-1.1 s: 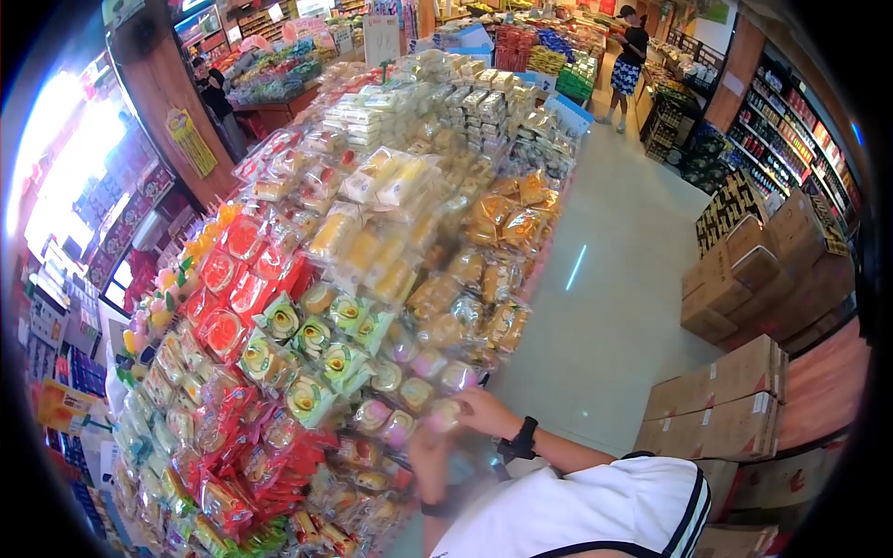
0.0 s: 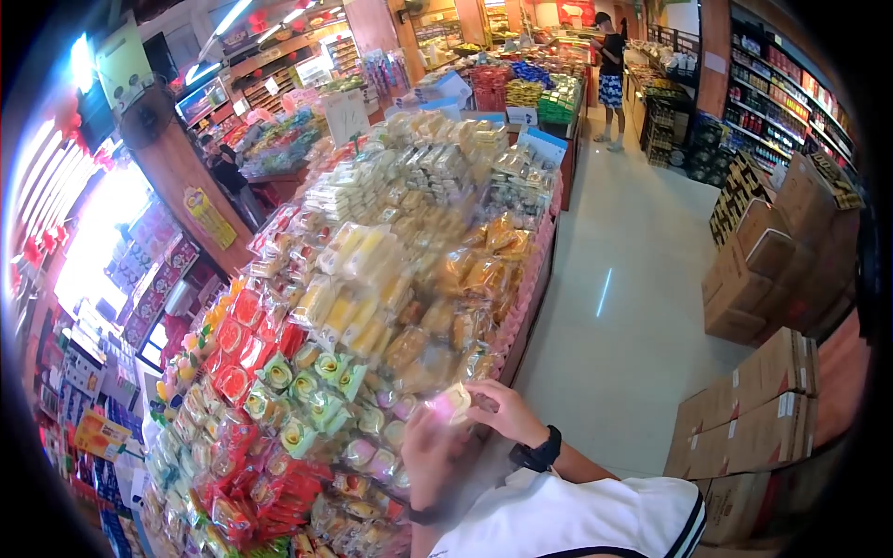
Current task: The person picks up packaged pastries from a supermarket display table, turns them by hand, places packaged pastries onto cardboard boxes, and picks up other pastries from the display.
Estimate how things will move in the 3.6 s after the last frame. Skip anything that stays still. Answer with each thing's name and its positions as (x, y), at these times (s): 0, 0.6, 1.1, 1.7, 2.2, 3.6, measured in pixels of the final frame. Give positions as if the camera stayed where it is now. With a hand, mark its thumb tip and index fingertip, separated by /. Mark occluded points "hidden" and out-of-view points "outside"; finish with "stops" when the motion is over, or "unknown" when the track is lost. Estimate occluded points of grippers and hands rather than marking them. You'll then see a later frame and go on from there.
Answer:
pink and yellow wrapped pastry: (449, 406) (449, 431) (436, 502) outside outside outside
left hand: (451, 429)/(437, 409) (458, 460)/(435, 442) (453, 525)/(425, 514) outside outside outside
right hand: (469, 413)/(468, 387) (471, 429)/(457, 409) (458, 497)/(437, 480) outside outside outside

